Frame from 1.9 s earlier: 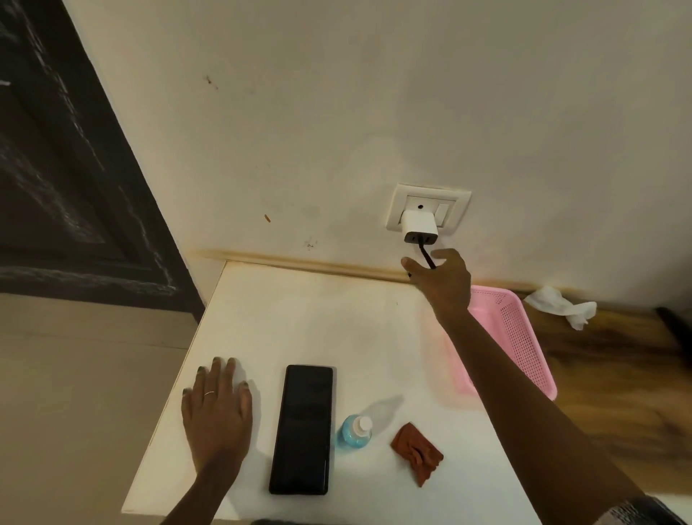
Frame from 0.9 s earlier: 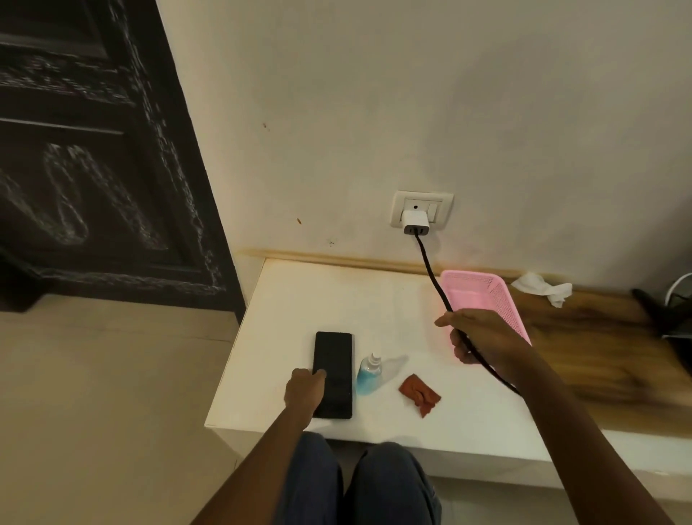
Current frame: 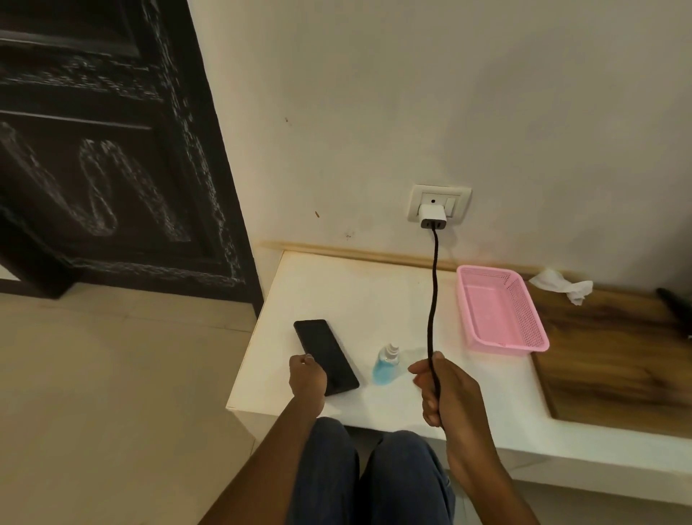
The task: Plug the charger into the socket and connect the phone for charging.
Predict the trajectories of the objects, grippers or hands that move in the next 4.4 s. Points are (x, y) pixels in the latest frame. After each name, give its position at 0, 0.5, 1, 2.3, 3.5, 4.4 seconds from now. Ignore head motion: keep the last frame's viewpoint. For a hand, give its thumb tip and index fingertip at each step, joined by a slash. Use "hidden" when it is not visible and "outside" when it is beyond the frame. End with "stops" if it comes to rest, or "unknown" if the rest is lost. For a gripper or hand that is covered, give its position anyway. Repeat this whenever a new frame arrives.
black smartphone: (327, 356) (330, 326) (341, 315) (337, 332) (344, 337) (346, 335)
black charging cable: (430, 325) (414, 312) (408, 304) (422, 296) (418, 288) (409, 289)
left hand: (308, 359)/(307, 359) (314, 337)/(319, 331) (316, 320)/(346, 314) (322, 312)/(366, 328) (330, 313)/(371, 332) (337, 310)/(375, 332)
right hand: (435, 356)/(408, 374) (400, 343)/(390, 345) (387, 331)/(382, 335) (386, 337)/(391, 326) (386, 330)/(392, 322) (387, 329)/(390, 322)

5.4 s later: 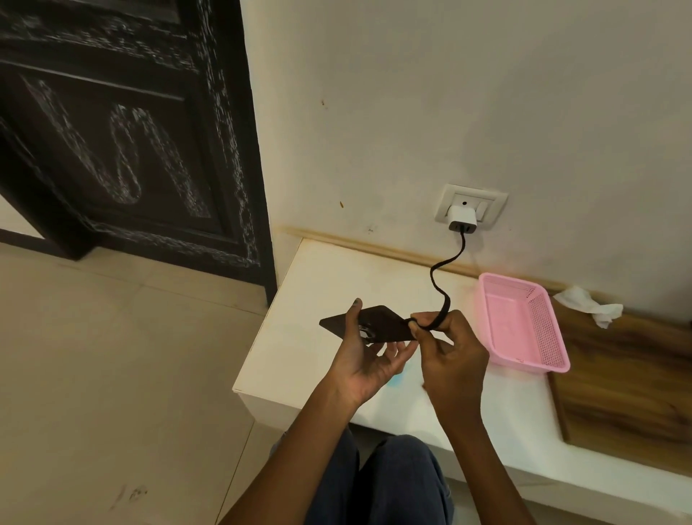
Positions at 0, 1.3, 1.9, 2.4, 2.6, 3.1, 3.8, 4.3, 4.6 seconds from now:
black smartphone: (368, 324) (373, 297) (362, 278) (367, 269) (361, 267) (364, 277) (376, 286) stops
black charging cable: (435, 283) (410, 270) (409, 276) (409, 278) (403, 278) (408, 289) (407, 308) (405, 307) (410, 310)
left hand: (366, 300)/(396, 327) (378, 272)/(401, 296) (342, 256)/(384, 264) (340, 251)/(394, 255) (336, 248)/(390, 253) (341, 255)/(393, 263) (356, 262)/(405, 275) stops
right hand: (414, 328)/(419, 318) (412, 298)/(418, 300) (403, 324)/(409, 325) (394, 311)/(380, 329) (389, 307)/(376, 327) (460, 238)/(451, 267) (449, 221)/(478, 226) (468, 231)/(469, 235) (475, 228)/(476, 239)

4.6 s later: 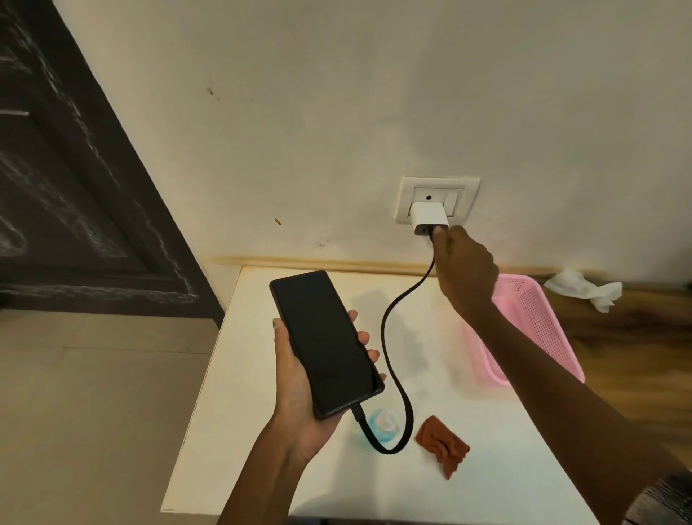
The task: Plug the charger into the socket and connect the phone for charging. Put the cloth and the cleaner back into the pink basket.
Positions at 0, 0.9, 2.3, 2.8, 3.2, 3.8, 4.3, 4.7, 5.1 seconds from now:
black smartphone: (325, 343) (322, 345) (314, 331) (322, 320) (335, 329) (352, 329) (366, 333) stops
black charging cable: (384, 346) (378, 347) (412, 355) (476, 335) (512, 333) (521, 306) (522, 297) stops
left hand: (292, 313)/(363, 317) (287, 317)/(355, 318) (271, 309)/(340, 304) (282, 308)/(337, 298) (306, 322)/(347, 319) (336, 337)/(361, 331) (359, 354)/(366, 356) (359, 356)/(370, 358) (343, 388)/(357, 388)
right hand: (447, 229)/(450, 241) (452, 271)/(449, 217) (405, 285)/(389, 283) (460, 290)/(450, 282) (511, 313)/(507, 305) (527, 296)/(524, 285) (519, 302)/(518, 282) (507, 334)/(526, 299) (457, 427)/(456, 419)

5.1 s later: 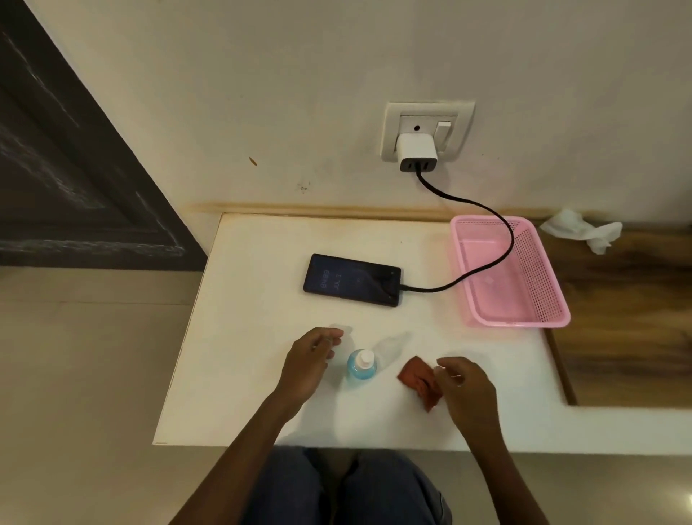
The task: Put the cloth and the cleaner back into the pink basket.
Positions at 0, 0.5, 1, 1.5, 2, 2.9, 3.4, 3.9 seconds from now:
small rust-red cloth: (421, 381) (414, 389) (497, 334) (494, 300) (490, 308) (497, 310) stops
blue cleaner spray bottle: (362, 365) (362, 365) (382, 351) (393, 352) (393, 351) (397, 350) (534, 289) (501, 243)
left hand: (327, 333)/(341, 332) (358, 390)/(351, 346) (401, 353)/(374, 329) (407, 364)/(380, 340) (406, 363)/(379, 340) (402, 370)/(379, 340) (407, 356)/(379, 320) (391, 351)/(382, 321)
right hand: (439, 368)/(439, 360) (410, 383)/(423, 386) (503, 323)/(499, 321) (498, 289)/(497, 286) (500, 295)/(512, 294) (388, 358)/(408, 334) (509, 295)/(538, 283) (494, 243)/(503, 245)

